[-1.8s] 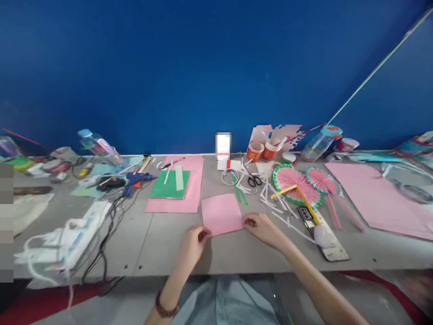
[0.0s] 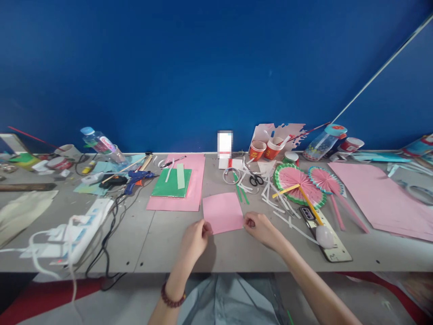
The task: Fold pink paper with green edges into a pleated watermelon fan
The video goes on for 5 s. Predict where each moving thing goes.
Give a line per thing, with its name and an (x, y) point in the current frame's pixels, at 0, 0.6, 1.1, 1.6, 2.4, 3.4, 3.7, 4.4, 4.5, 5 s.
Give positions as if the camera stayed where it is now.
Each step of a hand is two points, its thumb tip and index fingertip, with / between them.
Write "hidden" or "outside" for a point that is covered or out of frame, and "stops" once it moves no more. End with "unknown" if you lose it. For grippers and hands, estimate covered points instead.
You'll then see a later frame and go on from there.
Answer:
left hand: (205, 232)/(209, 232) (205, 230)/(209, 231) (210, 239)/(217, 234) (217, 256)/(220, 235) (225, 250)/(221, 232) (223, 254)/(226, 233) (223, 253)/(226, 232) stops
right hand: (249, 225)/(246, 228) (249, 225)/(247, 226) (249, 229)/(242, 228) (251, 245)/(240, 231) (240, 248)/(235, 231) (233, 250)/(226, 232) (233, 249)/(229, 232) (235, 247)/(231, 232) (236, 248)/(231, 232) (237, 250)/(236, 230)

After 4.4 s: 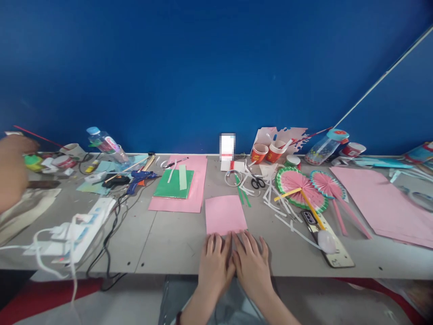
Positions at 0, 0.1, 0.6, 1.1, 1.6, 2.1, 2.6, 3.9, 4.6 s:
pink paper sheet with green edges: (225, 215) (226, 215) (226, 215) (226, 215) (225, 216) (226, 215) (224, 208) (229, 231) (232, 231)
left hand: (228, 254)/(231, 233) (229, 253)/(231, 233) (227, 253)/(229, 233) (223, 255)/(225, 233) (218, 254)/(220, 234) (206, 239)/(216, 234) (207, 223)/(212, 222) (217, 220)/(218, 210) (212, 213)/(212, 212)
right hand: (237, 250)/(232, 234) (237, 250)/(233, 234) (238, 252)/(238, 233) (239, 253)/(238, 232) (241, 252)/(241, 233) (250, 245)/(244, 232) (240, 231)/(234, 225) (243, 199)/(242, 205) (248, 200)/(248, 209)

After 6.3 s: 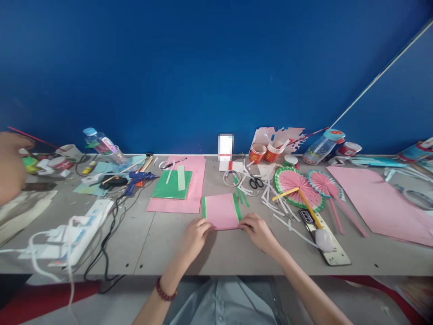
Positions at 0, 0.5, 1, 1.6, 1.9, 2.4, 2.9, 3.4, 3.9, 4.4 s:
left hand: (210, 228)/(215, 230) (212, 227)/(213, 225) (211, 227)/(213, 227) (211, 227)/(212, 225) (208, 226)/(213, 222) (210, 225)/(201, 200) (202, 219)/(203, 210) (229, 244)/(226, 226) (230, 253)/(228, 227) (228, 252)/(229, 228)
right hand: (242, 224)/(238, 229) (242, 222)/(240, 224) (243, 224)/(242, 227) (244, 224)/(241, 227) (244, 224)/(241, 227) (243, 224)/(241, 227) (244, 224)/(241, 226) (243, 224)/(241, 227) (244, 224)/(238, 225) (239, 243)/(231, 229)

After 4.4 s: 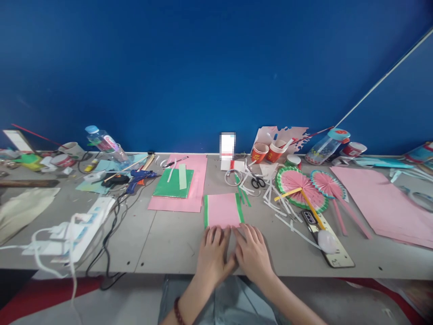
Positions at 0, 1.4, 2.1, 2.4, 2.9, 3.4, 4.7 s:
pink paper sheet with green edges: (223, 210) (224, 213) (227, 238) (225, 241) (229, 230) (222, 202) (223, 210)
left hand: (228, 252)/(230, 227) (213, 234)/(221, 229) (212, 223)/(218, 226) (212, 218)/(217, 215) (210, 218)/(211, 218) (209, 222)/(214, 221) (219, 222)/(222, 225)
right hand: (240, 242)/(232, 228) (244, 239)/(237, 234) (227, 210)/(219, 206) (224, 210)/(224, 211) (235, 203)/(233, 201) (244, 214)/(239, 214) (242, 219)/(240, 224)

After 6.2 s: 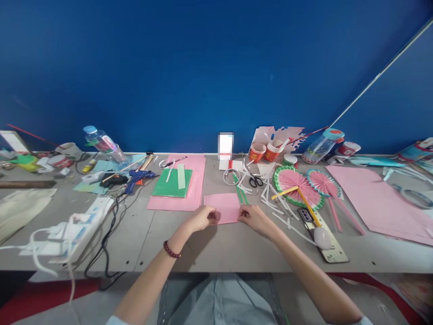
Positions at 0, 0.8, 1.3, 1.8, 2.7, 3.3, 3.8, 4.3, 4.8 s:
left hand: (216, 222)/(217, 222) (217, 222)/(214, 220) (209, 221)/(211, 222) (209, 222)/(210, 224) (201, 224)/(215, 223) (211, 238)/(220, 226) (217, 245)/(221, 225) stops
right hand: (240, 219)/(240, 219) (241, 218)/(240, 220) (241, 218)/(240, 220) (241, 218)/(240, 220) (240, 221)/(237, 222) (243, 230)/(235, 225) (235, 240)/(229, 225) stops

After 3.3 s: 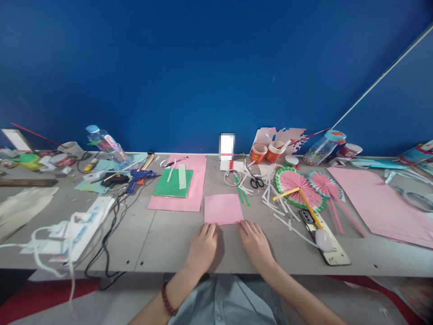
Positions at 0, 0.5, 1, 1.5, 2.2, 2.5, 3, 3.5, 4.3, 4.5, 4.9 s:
pink paper sheet with green edges: (223, 209) (223, 209) (223, 210) (223, 209) (223, 210) (223, 210) (224, 221) (225, 255) (226, 268) (229, 261) (224, 207)
left hand: (212, 239)/(220, 227) (218, 246)/(222, 226) (222, 245)/(224, 225) (221, 245)/(223, 225) (219, 243)/(221, 224) (215, 237)/(219, 225) (205, 226)/(208, 218) (213, 239)/(222, 226) (201, 255)/(207, 256) (209, 248)/(212, 244) (211, 198)/(214, 199)
right hand: (244, 231)/(235, 225) (236, 240)/(230, 226) (235, 240)/(229, 226) (234, 241)/(228, 226) (234, 241)/(230, 225) (240, 236)/(232, 222) (231, 262)/(220, 250) (222, 220)/(216, 216) (235, 233)/(232, 237) (241, 230)/(235, 233) (245, 194)/(240, 196)

